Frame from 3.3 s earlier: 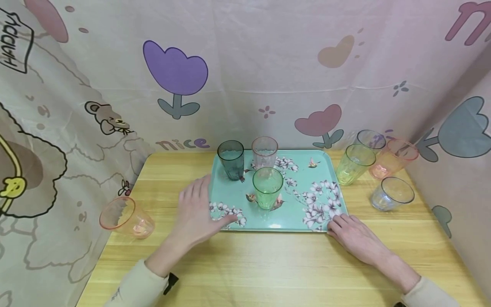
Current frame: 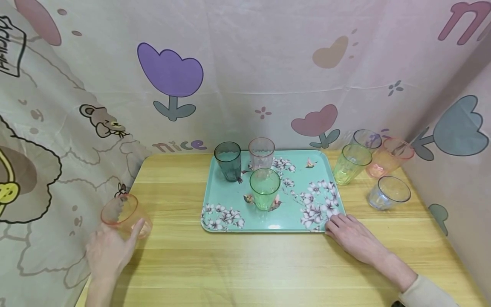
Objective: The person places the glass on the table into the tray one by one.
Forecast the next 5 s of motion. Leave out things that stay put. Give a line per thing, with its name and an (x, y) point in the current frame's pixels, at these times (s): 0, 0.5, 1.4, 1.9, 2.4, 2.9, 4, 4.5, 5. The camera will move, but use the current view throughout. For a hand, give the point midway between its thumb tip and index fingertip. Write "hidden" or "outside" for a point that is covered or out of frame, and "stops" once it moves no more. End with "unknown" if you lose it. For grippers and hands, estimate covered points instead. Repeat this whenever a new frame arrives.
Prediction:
translucent pink-orange glass: (126, 217) (130, 213) (145, 204) (164, 197) (182, 194) (204, 192) (227, 189) stops
left hand: (120, 233) (122, 228) (137, 218) (154, 212) (172, 209) (193, 205) (220, 199) stops

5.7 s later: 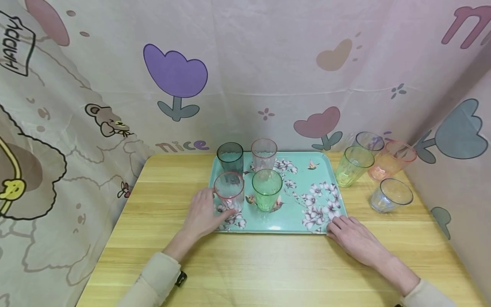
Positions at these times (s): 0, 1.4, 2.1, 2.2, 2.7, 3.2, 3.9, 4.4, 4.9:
left hand: (220, 202) (199, 217) stops
right hand: (326, 238) (352, 228) (389, 224) (394, 224) (406, 219) (404, 212) (400, 206) (396, 202) (390, 202)

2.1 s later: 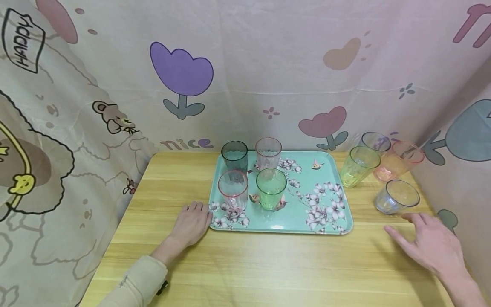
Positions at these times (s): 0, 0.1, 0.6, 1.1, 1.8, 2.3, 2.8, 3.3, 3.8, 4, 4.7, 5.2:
short translucent blue glass: (397, 197) (397, 197) (397, 197) (397, 197) (397, 197) (397, 197) (393, 197) (389, 199) (379, 198) (375, 198) (357, 193) (340, 187)
right hand: (394, 226) (399, 226) (411, 221) (410, 214) (406, 208) (402, 204) (396, 204) (392, 208) (385, 209) (379, 209) (359, 199) (341, 193)

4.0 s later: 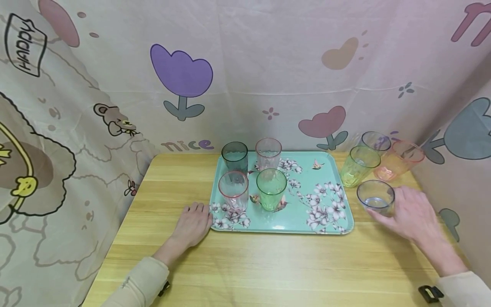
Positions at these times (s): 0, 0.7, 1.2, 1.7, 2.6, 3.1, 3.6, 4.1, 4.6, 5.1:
short translucent blue glass: (375, 197) (357, 192) (340, 187) (328, 183) (310, 169) (302, 165) stops
right hand: (380, 209) (359, 198) (341, 193) (328, 187) (309, 172) (302, 167) stops

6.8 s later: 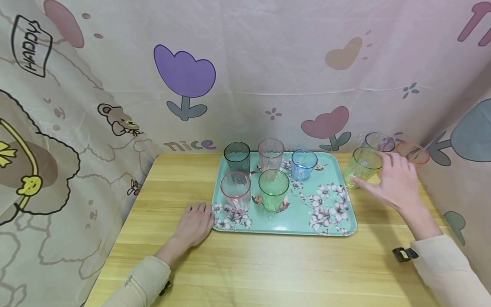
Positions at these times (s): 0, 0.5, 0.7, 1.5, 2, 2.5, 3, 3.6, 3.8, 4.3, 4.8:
tall translucent yellow-green glass: (362, 167) (362, 167) (362, 167) (362, 167) (364, 167) (363, 167) (361, 170) (358, 172) (357, 172) (353, 173) (352, 174)
right hand: (365, 166) (377, 174) (374, 176) (367, 175) (365, 176) (361, 177) (362, 174) (363, 179) (363, 180) (361, 184) (358, 184)

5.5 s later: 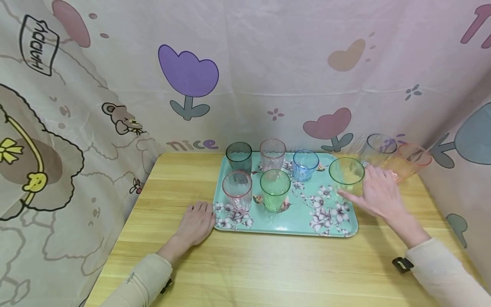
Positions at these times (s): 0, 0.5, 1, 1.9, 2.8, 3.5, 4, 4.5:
tall translucent yellow-green glass: (347, 178) (340, 185) (330, 188) (314, 191) stops
right hand: (350, 183) (338, 191) (328, 193) (312, 195) (309, 197) (313, 194) (323, 189) (345, 183)

